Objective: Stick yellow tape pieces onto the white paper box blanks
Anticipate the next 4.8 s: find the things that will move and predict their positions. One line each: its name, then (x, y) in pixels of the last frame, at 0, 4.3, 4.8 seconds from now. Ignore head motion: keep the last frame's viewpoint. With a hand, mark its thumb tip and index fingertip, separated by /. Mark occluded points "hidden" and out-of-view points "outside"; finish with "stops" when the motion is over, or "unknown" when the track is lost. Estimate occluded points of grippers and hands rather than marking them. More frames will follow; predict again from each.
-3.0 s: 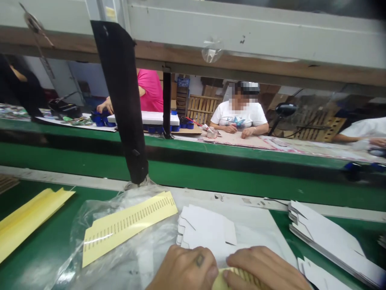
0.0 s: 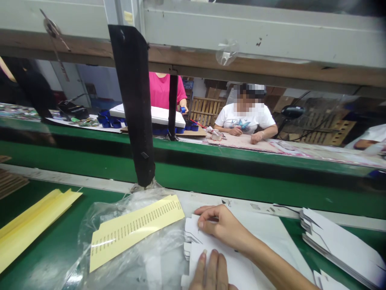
left hand: (222, 281)/(226, 281) (210, 263)/(216, 282) (209, 269)/(215, 284)

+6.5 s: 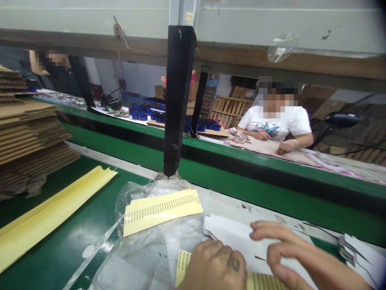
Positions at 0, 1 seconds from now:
yellow backing sheet with tape strips: (247, 280) (234, 282)
left hand: (230, 262)/(235, 275) (233, 267)/(243, 279)
right hand: (262, 259)/(263, 261) (218, 220)/(219, 227)

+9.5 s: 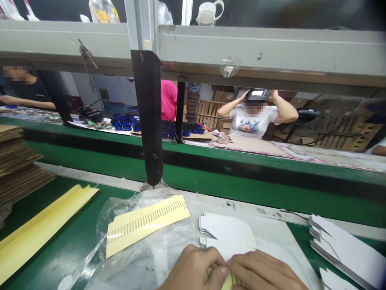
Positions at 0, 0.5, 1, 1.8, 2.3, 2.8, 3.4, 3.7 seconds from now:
yellow backing sheet with tape strips: (228, 281) (229, 279) (232, 278) (173, 282) (173, 282) (173, 282) (173, 282) hidden
left hand: (220, 271)/(225, 272) (218, 272)/(226, 273) (218, 268)/(223, 271) (218, 264)/(225, 252) (215, 266)/(224, 252) (214, 265)/(224, 252) stops

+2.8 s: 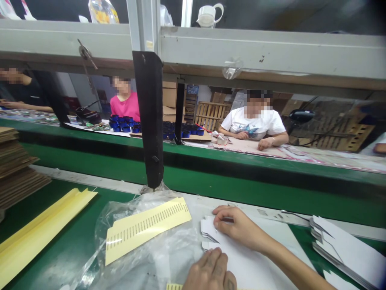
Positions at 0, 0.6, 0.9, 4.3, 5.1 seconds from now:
yellow backing sheet with tape strips: (175, 287) (175, 287) hidden outside outside
right hand: (215, 225)/(215, 228) (214, 228)/(218, 235) (214, 226)/(219, 231) outside/(246, 285) unknown

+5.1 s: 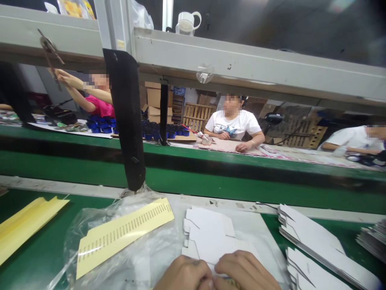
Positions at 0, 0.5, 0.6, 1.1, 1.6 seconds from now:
left hand: (200, 279)/(206, 289) (198, 275)/(206, 283) (198, 272)/(204, 282) (211, 271)/(210, 260) (207, 265)/(209, 262)

